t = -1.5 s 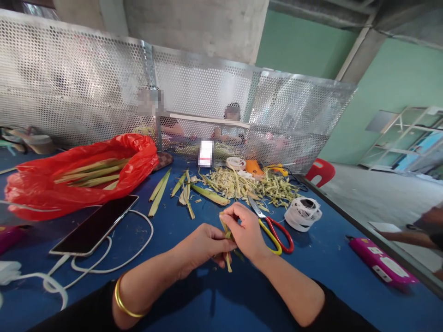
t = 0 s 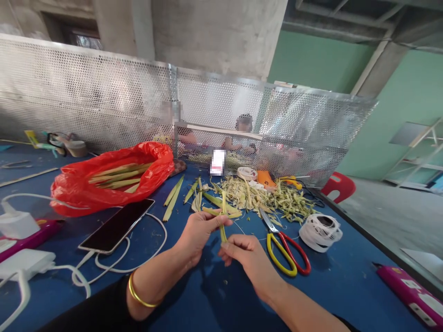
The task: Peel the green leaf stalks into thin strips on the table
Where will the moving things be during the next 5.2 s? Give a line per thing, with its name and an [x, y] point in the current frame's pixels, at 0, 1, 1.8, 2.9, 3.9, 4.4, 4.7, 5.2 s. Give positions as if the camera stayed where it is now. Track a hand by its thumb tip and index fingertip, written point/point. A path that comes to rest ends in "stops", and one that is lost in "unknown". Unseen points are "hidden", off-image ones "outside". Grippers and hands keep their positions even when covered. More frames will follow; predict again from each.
folded green leaf strips: [223, 219] [228, 223] [236, 238] [243, 254] [228, 222] [224, 218] [230, 225] [229, 226]
left hand: [231, 217]/[230, 223] [235, 223]/[231, 222] [245, 243]/[244, 244] [253, 255]/[247, 271] [235, 222]/[232, 221] [228, 218]/[227, 215] [234, 220]/[233, 229] [235, 221]/[232, 227]
right hand: [221, 241]/[222, 256] [235, 228]/[237, 238] [243, 221]/[244, 227] [236, 228]/[243, 240] [226, 245]/[227, 257] [239, 228]/[241, 240] [237, 228]/[239, 241] [237, 232]/[240, 248]

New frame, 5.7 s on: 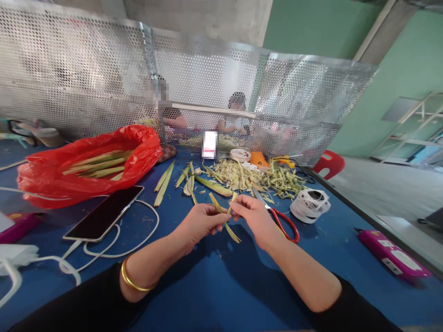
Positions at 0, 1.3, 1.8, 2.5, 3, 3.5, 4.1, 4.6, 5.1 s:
folded green leaf strips: [228, 215] [221, 209] [221, 207] [225, 218] [223, 215] [208, 193] [205, 191] [206, 190] [216, 208]
left hand: [233, 213]/[230, 220] [224, 201]/[227, 215] [224, 203]/[219, 218] [230, 223]/[226, 236] [229, 211]/[228, 221] [212, 192]/[211, 187] [204, 190]/[204, 187] [201, 184]/[207, 186] [219, 206]/[220, 204]
right hand: [231, 202]/[235, 211] [240, 194]/[237, 200] [228, 205]/[231, 219] [227, 208]/[228, 198] [236, 202]/[232, 199] [204, 207]/[205, 220] [209, 210]/[209, 221] [225, 193]/[226, 204] [220, 196]/[221, 203]

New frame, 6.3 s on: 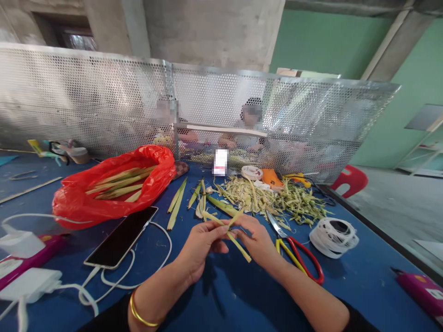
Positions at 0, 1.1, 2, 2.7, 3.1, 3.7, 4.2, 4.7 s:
folded green leaf strips: [228, 229] [228, 232] [232, 251] [228, 243] [227, 238] [228, 233] [230, 237] [232, 238]
left hand: [228, 226]/[230, 226] [229, 231]/[228, 227] [239, 241]/[238, 256] [230, 236]/[231, 251] [232, 231]/[238, 243] [236, 237]/[239, 235] [236, 245]/[240, 245] [233, 234]/[238, 237]
right hand: [233, 229]/[228, 229] [230, 234]/[228, 242] [237, 234]/[237, 239] [241, 233]/[238, 239] [238, 243]/[230, 243] [227, 255]/[220, 253] [225, 255]/[220, 254] [238, 235]/[238, 241]

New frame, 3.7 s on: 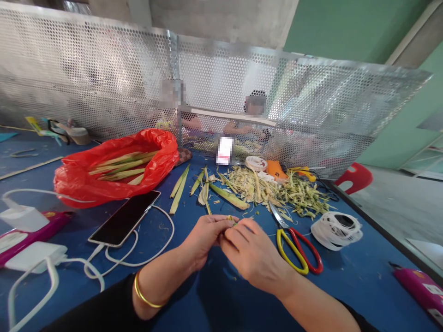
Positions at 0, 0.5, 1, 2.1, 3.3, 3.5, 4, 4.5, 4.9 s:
folded green leaf strips: [231, 220] [233, 224] [235, 226] [232, 220] [230, 212] [231, 215] [232, 219] stops
left hand: [239, 224]/[242, 223] [239, 232]/[243, 232] [237, 221]/[241, 225] [240, 222]/[235, 221] [230, 212]/[230, 210] [233, 215]/[227, 212] [235, 221]/[228, 219] [237, 222]/[227, 220] [238, 226]/[230, 222]
right hand: [229, 241]/[222, 238] [227, 241]/[222, 239] [241, 223]/[241, 228] [240, 224]/[234, 226] [240, 214]/[237, 212] [240, 217]/[237, 215] [239, 218]/[234, 220] [239, 216]/[235, 223] [237, 223]/[242, 232]

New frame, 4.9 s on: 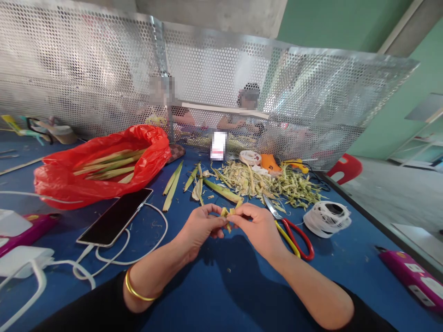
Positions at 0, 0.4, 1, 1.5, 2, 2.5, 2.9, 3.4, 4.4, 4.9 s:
folded green leaf strips: [227, 216] [227, 218] [228, 218] [227, 217] [229, 219] [229, 224] [227, 226] [229, 231] [235, 232] [220, 211]
left hand: [231, 219]/[223, 216] [234, 220]/[226, 218] [234, 219]/[225, 217] [233, 220]/[224, 217] [232, 223]/[224, 219] [228, 229]/[225, 228] [222, 229]/[223, 230] [223, 233]/[228, 234] [245, 236]/[235, 250] [232, 213]/[230, 220]
right hand: [230, 216]/[235, 226] [230, 216]/[232, 218] [234, 212]/[231, 207] [235, 215]/[231, 220] [235, 219]/[232, 222] [233, 225]/[226, 218] [230, 223]/[225, 224] [233, 225]/[229, 228] [232, 214]/[232, 220] [239, 205]/[239, 205]

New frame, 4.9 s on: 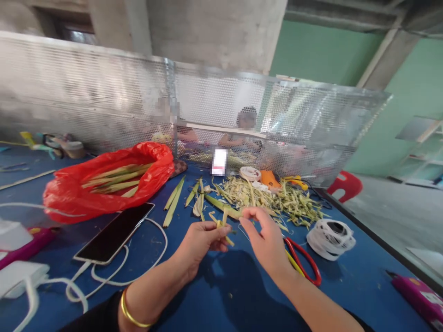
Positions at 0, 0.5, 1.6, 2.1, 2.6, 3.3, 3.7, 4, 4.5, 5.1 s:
folded green leaf strips: [222, 227] [224, 226] [226, 227] [229, 230] [227, 223] [228, 226] [228, 227] [232, 230] [233, 234] [236, 245]
left hand: [234, 229]/[232, 236] [233, 227]/[229, 235] [232, 228]/[233, 235] [234, 228]/[234, 234] [231, 222]/[232, 222] [232, 222]/[229, 219] [229, 223]/[230, 223] [235, 228]/[236, 226] [239, 235]/[240, 234] [242, 249]/[244, 257]
right hand: [241, 220]/[241, 221] [229, 237]/[233, 248] [230, 249]/[222, 240] [237, 250]/[228, 241] [228, 236]/[228, 245] [237, 227]/[238, 236] [235, 232]/[234, 240] [236, 226]/[238, 229] [237, 226]/[241, 237] [235, 231]/[236, 239]

